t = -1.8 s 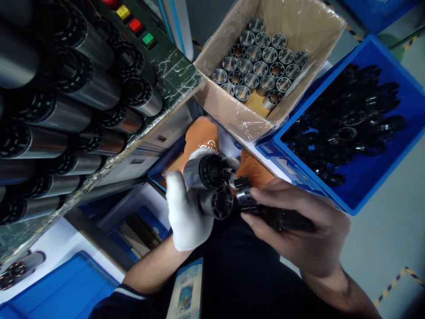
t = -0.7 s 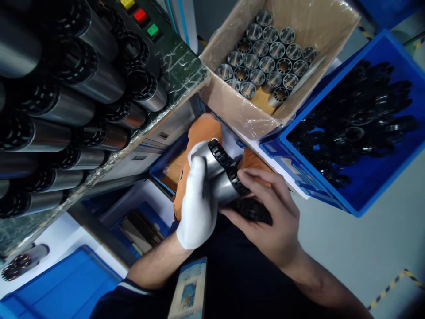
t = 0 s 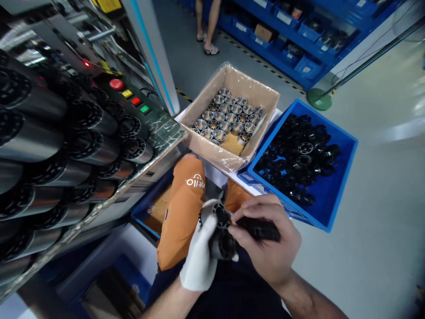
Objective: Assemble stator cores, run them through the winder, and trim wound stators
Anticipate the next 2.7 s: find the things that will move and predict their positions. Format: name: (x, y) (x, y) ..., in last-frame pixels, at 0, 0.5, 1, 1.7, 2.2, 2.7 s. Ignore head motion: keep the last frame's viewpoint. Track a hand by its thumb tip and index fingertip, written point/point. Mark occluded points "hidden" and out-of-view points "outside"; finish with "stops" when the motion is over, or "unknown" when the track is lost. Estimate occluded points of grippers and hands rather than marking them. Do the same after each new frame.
pair of steel stator cores: (219, 230) (219, 235) (212, 233) (211, 235) (197, 222) (201, 219)
black plastic end caps: (258, 229) (281, 232) (252, 236) (242, 240) (255, 234) (216, 233)
left hand: (211, 210)/(219, 204) (245, 248)/(222, 215) (238, 247)/(220, 212) (202, 229)/(212, 213) (195, 206)/(202, 200) (183, 194)/(204, 195)
right hand: (228, 220)/(242, 216) (271, 233)/(280, 224) (232, 248)/(236, 221) (216, 249)/(222, 216) (238, 238)/(246, 238) (210, 250)/(213, 227)

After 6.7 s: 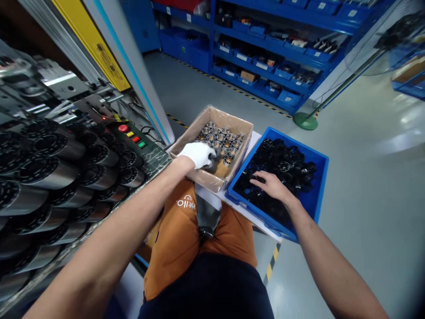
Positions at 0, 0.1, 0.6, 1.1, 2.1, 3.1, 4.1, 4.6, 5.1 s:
pair of steel stator cores: hidden (220, 154) (188, 227) (176, 243) (163, 233) (172, 232) hidden hidden (185, 251)
black plastic end caps: hidden hidden (223, 219) (191, 238) (196, 231) (184, 234) hidden hidden hidden
black plastic end caps: hidden hidden hidden hidden hidden hidden (247, 184) (262, 186) (194, 249)
right hand: (249, 179)/(251, 178) (251, 176)/(254, 176) (207, 232)/(215, 221) (182, 249)/(173, 216) (201, 241)/(198, 235) (168, 264)/(183, 225) (238, 185)/(239, 180) (254, 186)/(258, 179) (194, 253)/(191, 230)

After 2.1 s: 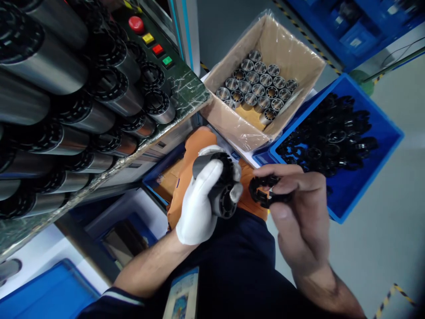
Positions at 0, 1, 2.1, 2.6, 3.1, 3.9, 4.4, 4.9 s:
pair of steel stator cores: (216, 184) (228, 185) hidden hidden (234, 206) (230, 204) (218, 188) (226, 189)
black plastic end caps: (264, 191) (246, 191) hidden hidden hidden hidden hidden hidden
black plastic end caps: hidden hidden (285, 147) (316, 152) (256, 209) (253, 215) (265, 201) (242, 204)
left hand: (222, 155)/(224, 158) (206, 166)/(215, 155) unknown
right hand: (271, 204)/(272, 196) (220, 217)/(254, 181) (274, 147)/(275, 141) (307, 150)/(311, 142) (247, 211)/(260, 189) (239, 214)/(249, 203) (267, 204)/(257, 190) (240, 216)/(244, 199)

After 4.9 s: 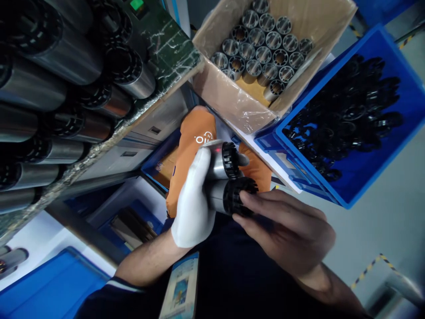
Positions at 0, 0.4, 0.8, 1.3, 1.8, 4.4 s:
pair of steel stator cores: (221, 178) (222, 180) (216, 181) (69, 271) outside hidden
left hand: (206, 140)/(231, 148) (206, 144)/(232, 149) (194, 152)/(224, 150) (105, 264)/(70, 241) (27, 214)/outside outside
right hand: (239, 209)/(243, 193) (232, 210)/(230, 199) unknown

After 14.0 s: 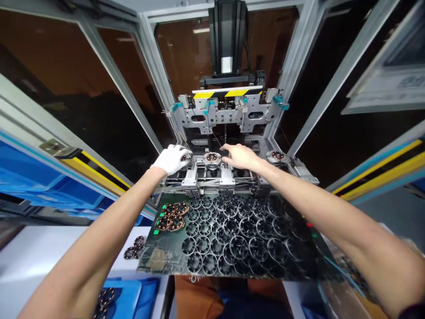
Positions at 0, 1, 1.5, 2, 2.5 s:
copper-wound stator: (184, 157) (164, 181) (149, 197) (163, 245) (162, 232)
copper-wound stator: (212, 157) (203, 160) (197, 162) (169, 241) (172, 240)

